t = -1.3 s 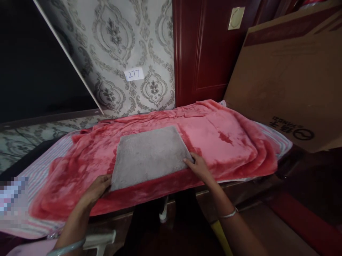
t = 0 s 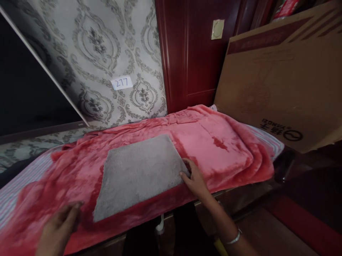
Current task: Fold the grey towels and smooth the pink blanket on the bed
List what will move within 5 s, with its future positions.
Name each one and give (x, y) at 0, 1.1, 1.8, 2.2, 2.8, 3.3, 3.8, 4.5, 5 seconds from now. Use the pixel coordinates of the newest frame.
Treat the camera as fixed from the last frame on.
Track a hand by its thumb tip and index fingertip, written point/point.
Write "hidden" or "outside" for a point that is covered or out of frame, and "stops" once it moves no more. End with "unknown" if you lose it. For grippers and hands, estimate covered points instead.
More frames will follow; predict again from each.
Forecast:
grey folded towel: (141, 175) (145, 169) (143, 170) (143, 170) (143, 170) (143, 170) (143, 170) (140, 173) (130, 184)
right hand: (182, 172)/(181, 161) (160, 185)/(158, 168) (168, 183)/(156, 175) (165, 186)/(156, 177) (163, 187)/(153, 179) (161, 193)/(154, 181) (172, 150)/(174, 140) (166, 158)/(164, 153) (164, 159)/(162, 158)

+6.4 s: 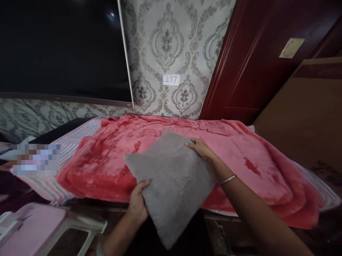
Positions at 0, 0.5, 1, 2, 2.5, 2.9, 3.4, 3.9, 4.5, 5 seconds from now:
grey folded towel: (172, 181) (168, 152) stops
right hand: (185, 145)/(184, 144) (191, 151)/(190, 152) (194, 162)/(192, 156) (186, 178)/(189, 173) (167, 177)/(171, 173) (164, 177)/(167, 174) (164, 178)/(168, 178) (154, 176)/(156, 179) (156, 176)/(151, 181) (184, 156)/(182, 148)

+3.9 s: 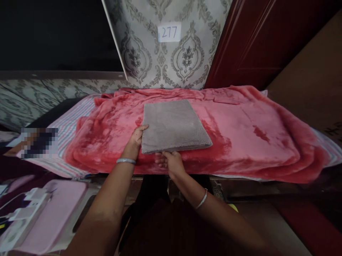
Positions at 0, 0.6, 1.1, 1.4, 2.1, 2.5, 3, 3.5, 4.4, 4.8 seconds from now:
grey folded towel: (173, 126) (171, 126) (171, 124) (171, 124) (171, 124) (171, 124) (173, 125) (173, 126) (174, 134) (173, 136)
left hand: (149, 126)/(154, 125) (149, 126)/(153, 124) (157, 126)/(152, 110) (177, 144)/(173, 131) (174, 143)/(171, 131) (172, 145)/(171, 135) (173, 157)/(177, 146) (172, 155)/(177, 152) (139, 136)/(152, 136) (147, 123)/(157, 122)
right hand: (159, 150)/(160, 152) (160, 149)/(156, 155) (189, 127)/(187, 120) (184, 140)/(185, 130) (185, 140)/(185, 130) (195, 134)/(197, 125) (198, 137)/(196, 136) (185, 139)/(188, 135) (214, 140)/(208, 136) (196, 120)/(193, 116)

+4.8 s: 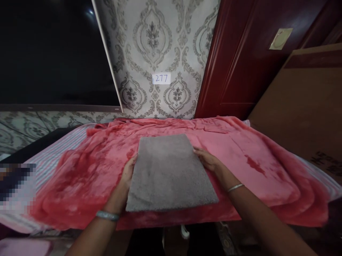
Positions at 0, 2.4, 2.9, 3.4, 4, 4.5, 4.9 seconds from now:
grey folded towel: (169, 171) (177, 156) outside hidden hidden hidden hidden
right hand: (192, 153)/(189, 148) (206, 153)/(204, 142) unknown

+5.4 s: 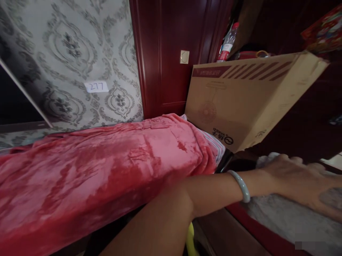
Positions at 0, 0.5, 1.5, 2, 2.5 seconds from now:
left hand: outside outside (213, 177)/(224, 159) (126, 177)/(129, 162) (79, 198)/(79, 187)

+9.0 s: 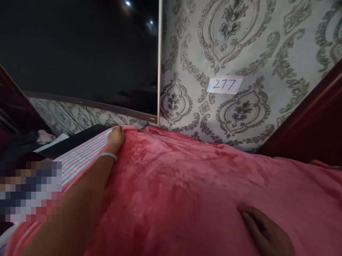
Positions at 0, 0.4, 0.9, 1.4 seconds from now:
pink plush blanket: (192, 196) (191, 197) (196, 200) (208, 215)
left hand: (127, 130)/(122, 127) (127, 132)/(121, 126) (145, 134)/(146, 135) (169, 149)/(169, 141)
right hand: (243, 213)/(238, 211) (244, 214)/(238, 211) (243, 211)/(236, 210) (240, 205)/(232, 202)

